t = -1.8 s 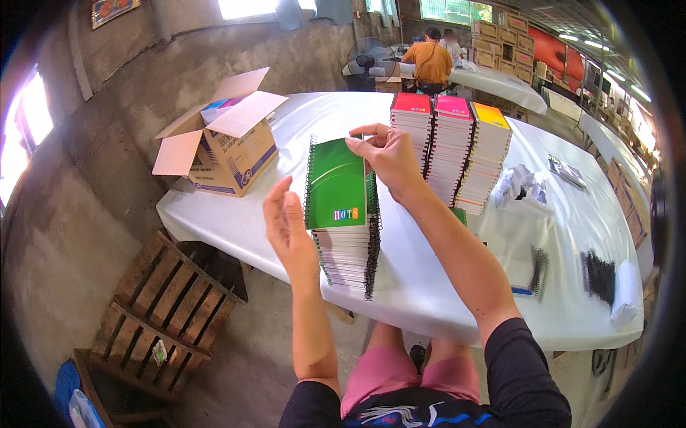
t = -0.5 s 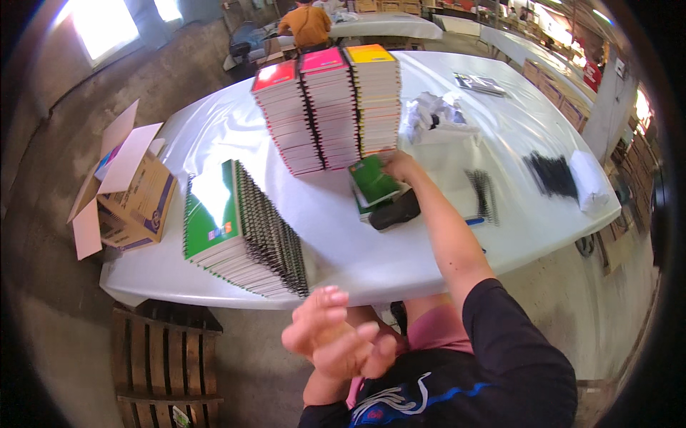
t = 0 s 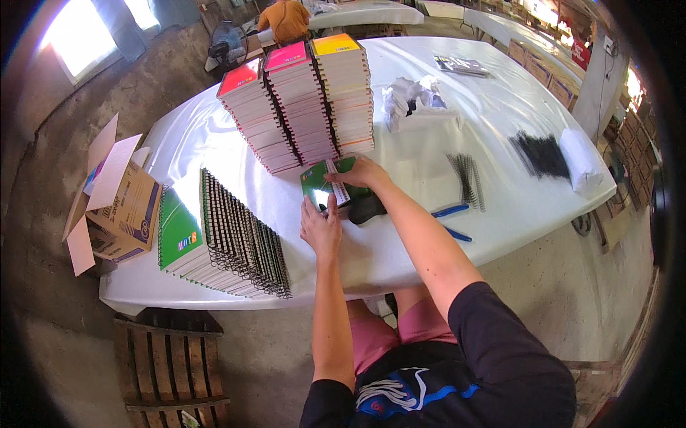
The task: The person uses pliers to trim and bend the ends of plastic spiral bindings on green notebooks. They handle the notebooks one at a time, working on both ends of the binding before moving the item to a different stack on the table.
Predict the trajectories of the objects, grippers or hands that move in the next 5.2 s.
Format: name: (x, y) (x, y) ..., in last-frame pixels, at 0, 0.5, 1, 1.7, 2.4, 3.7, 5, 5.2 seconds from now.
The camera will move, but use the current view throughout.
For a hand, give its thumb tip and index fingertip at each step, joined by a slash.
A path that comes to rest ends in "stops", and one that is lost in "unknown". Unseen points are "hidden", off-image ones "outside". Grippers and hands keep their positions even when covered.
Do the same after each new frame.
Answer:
green spiral notebook: (330, 182) (308, 176) (365, 251) (369, 254) (368, 258) (377, 255) stops
black rubber pad: (366, 208) (366, 208) (366, 208) (366, 208) (366, 208) (407, 196) (388, 236) (369, 231)
black spiral coil: hidden hidden hidden (477, 170) (418, 235) (432, 251) (402, 251) (394, 248)
left hand: (335, 199)/(309, 198) (340, 202)/(305, 192) (397, 252)/(365, 238) (393, 254)/(368, 246) (399, 247)/(376, 240) (403, 255)/(372, 248) (393, 256)/(341, 239) (391, 257)/(340, 239)
right hand: (328, 184)/(353, 162) (318, 179)/(321, 164) (422, 219)/(421, 187) (478, 167)/(469, 143) (418, 242)/(412, 232) (408, 213)/(398, 202) (388, 234)/(369, 228) (380, 228)/(361, 223)

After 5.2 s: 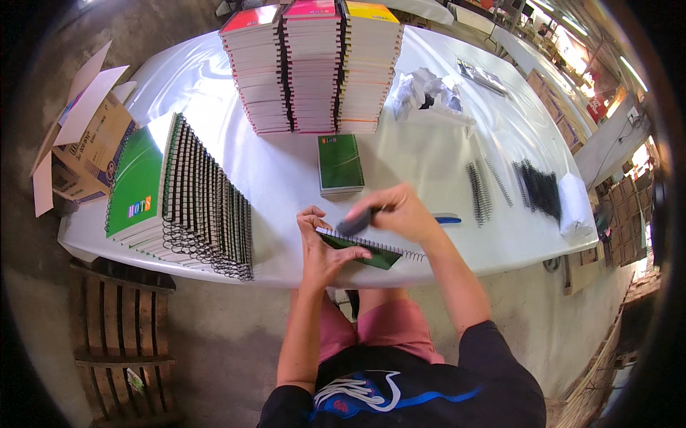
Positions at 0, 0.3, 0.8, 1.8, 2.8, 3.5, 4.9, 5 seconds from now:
green spiral notebook: (359, 249) (360, 251) (366, 250) (357, 221) (348, 216) (140, 43) (140, 170) (141, 170)
blue-handled pliers: (446, 220) (446, 220) (446, 220) (433, 225) (415, 240) hidden (434, 228) (434, 228)
black rubber pad: (357, 223) (353, 222) (342, 222) (418, 189) stops
black spiral coil: (377, 245) (378, 245) (378, 247) (362, 214) (348, 197) (108, 55) (168, 165) (167, 166)
left hand: (371, 252)/(318, 221) (371, 256)/(323, 220) (374, 258)/(324, 217) (347, 234)/(335, 220) (313, 223)/(280, 212) (78, 225)/(60, 207) (129, 216)/(118, 190) (130, 219)/(116, 191)
right hand: (368, 220)/(348, 210) (363, 217)/(346, 208) (354, 223)/(339, 216) (422, 252)/(433, 217) (411, 254)/(418, 228) outside (171, 83)/(161, 115) (169, 84)/(159, 113)

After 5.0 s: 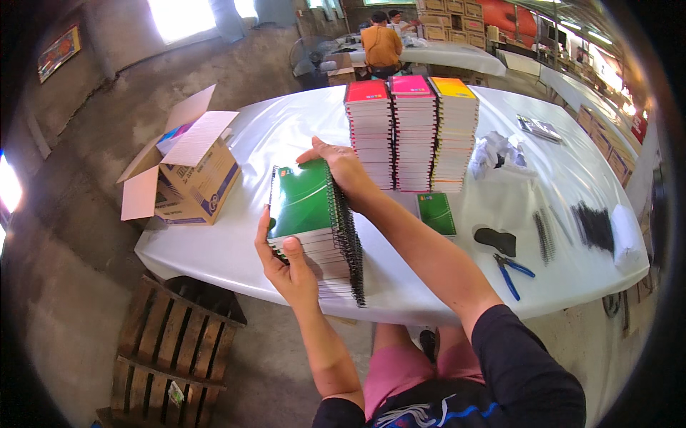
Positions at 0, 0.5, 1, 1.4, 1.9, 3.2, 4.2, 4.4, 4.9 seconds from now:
green spiral notebook: (436, 213) (431, 216) (441, 262) (448, 265) (445, 274) (449, 276) (452, 280) (448, 276) (457, 274)
black rubber pad: (495, 241) (495, 241) (495, 241) (495, 241) (495, 241) (495, 241) (476, 263) (473, 264) (469, 244)
black spiral coil: hidden hidden hidden (537, 223) (535, 225) (504, 293) (488, 284) (487, 284) (470, 270)
left hand: (287, 235)/(266, 212) (329, 427)/(283, 405) (472, 276)/(460, 247) (470, 272)/(450, 261) (469, 277)/(452, 265) (470, 284)/(455, 267) (470, 290)/(451, 274) (471, 285)/(447, 269) (466, 278)/(426, 252)
right hand: (315, 138)/(300, 160) (430, 227)/(453, 215) (458, 275)/(456, 248) (531, 233)/(543, 213) (532, 226)/(527, 212) (489, 278)/(480, 271) (490, 268)/(477, 261) (483, 266)/(471, 259) (471, 259)/(459, 250)

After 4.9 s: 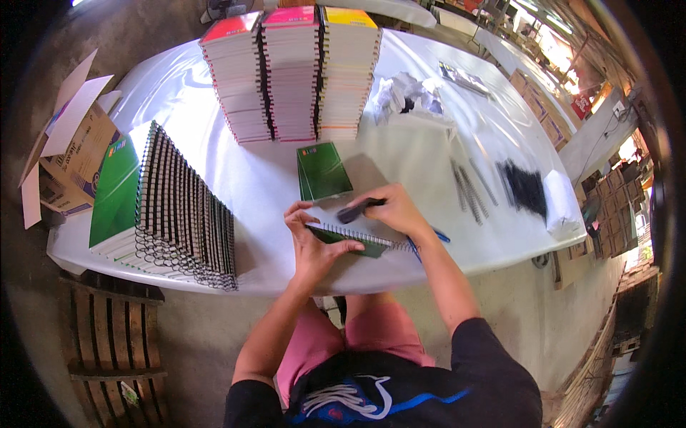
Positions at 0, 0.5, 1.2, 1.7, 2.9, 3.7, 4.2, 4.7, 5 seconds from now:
green spiral notebook: (348, 242) (351, 245) (338, 223) (330, 217) (109, 143) (123, 178) (115, 183) stops
green spiral notebook: (324, 171) (324, 171) (324, 171) (324, 171) (324, 171) (324, 171) (322, 173) (338, 240) (337, 238)
blue-handled pliers: (422, 241) (422, 241) (407, 248) (359, 277) (431, 238) stops
black rubber pad: (359, 209) (366, 192) (416, 200) stops
black spiral coil: (364, 236) (360, 237) (345, 218) (339, 216) (32, 186) (68, 201) (70, 205) hidden hidden
left hand: (361, 246)/(308, 216) (348, 234)/(315, 218) (326, 236)/(317, 221) (322, 243)/(321, 225) (86, 301)/(60, 274) (116, 227)/(97, 213) (152, 420)/(121, 409) (376, 261)/(349, 225) (368, 243)/(343, 233)
right hand: (365, 225)/(349, 213) (379, 200)/(371, 188) (394, 265)/(399, 233) (356, 289)/(350, 258) (148, 85)/(162, 53) (138, 111)/(144, 114) (331, 183)/(354, 167) (377, 253)/(367, 232) (452, 189)/(463, 172)

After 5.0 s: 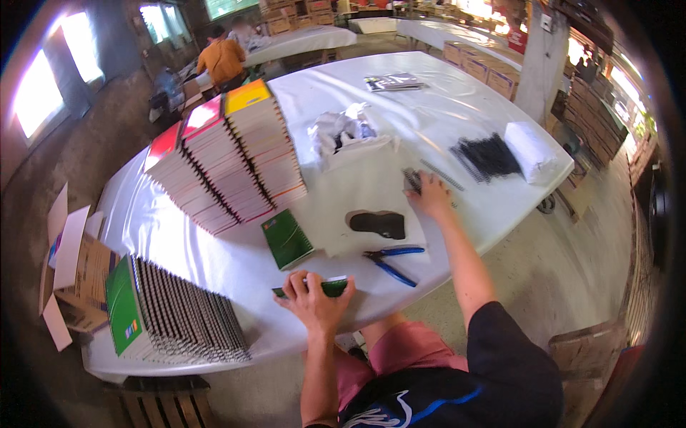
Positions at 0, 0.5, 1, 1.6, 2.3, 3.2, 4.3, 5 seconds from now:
green spiral notebook: (316, 289) (314, 298) (314, 294) (315, 296) (309, 295) (310, 292) (319, 310) (320, 309)
black rubber pad: (377, 224) (377, 224) (377, 224) (377, 224) (377, 224) (377, 224) (372, 219) (332, 285)
black spiral coil: (414, 181) (408, 179) (348, 283) (345, 284) (356, 277) (358, 273) (378, 294) (371, 296)
left hand: (349, 281)/(322, 282) (339, 286)/(314, 291) (345, 283)/(313, 285) (345, 284)/(314, 289) (350, 285)/(321, 282) (348, 285)/(334, 276) (348, 306)/(315, 305) (346, 308)/(316, 308)
right hand: (415, 194)/(418, 173) (402, 189)/(392, 175) (342, 285)/(336, 279) (338, 282)/(334, 280) (347, 288)/(347, 278) (355, 268)/(352, 271) (387, 227)/(380, 216) (349, 281)/(334, 278)

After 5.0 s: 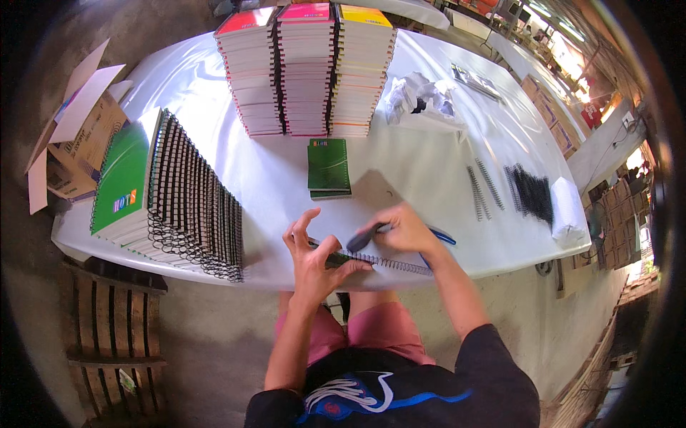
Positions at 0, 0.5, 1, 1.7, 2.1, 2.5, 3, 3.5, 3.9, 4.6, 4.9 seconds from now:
green spiral notebook: (341, 257) (342, 254) (336, 254) (331, 246) (334, 224) (323, 220) (330, 219) (240, 196) (68, 138) (128, 165) (124, 169)
blue-handled pliers: (438, 240) (438, 240) (438, 240) (438, 240) (382, 261) (348, 268) (408, 243) (410, 254) (416, 279) stops
black rubber pad: (366, 236) (362, 222) (322, 244) (413, 194) stops
black spiral coil: (392, 264) (379, 256) (361, 252) (342, 233) (340, 217) (332, 213) (329, 200) (254, 165) (225, 155) (189, 143) (182, 147)
left hand: (363, 266)/(333, 254) (354, 260)/(312, 237) (353, 261)/(303, 225) (315, 236)/(309, 235) (323, 241)/(311, 226) (319, 246)/(309, 230) (293, 234)/(259, 222) (155, 363)/(88, 334) (103, 253)/(84, 223) (113, 215)/(103, 189) (94, 252)/(81, 223)
right hand: (377, 240)/(364, 230) (358, 241)/(345, 231) (339, 229)/(320, 223) (422, 223)/(435, 193) (377, 273)/(381, 241) (344, 285)/(340, 256) (401, 258)/(408, 233) (319, 135)/(327, 58) (87, 140)/(52, 136) (159, 91)/(156, 103) (176, 90)/(178, 85)

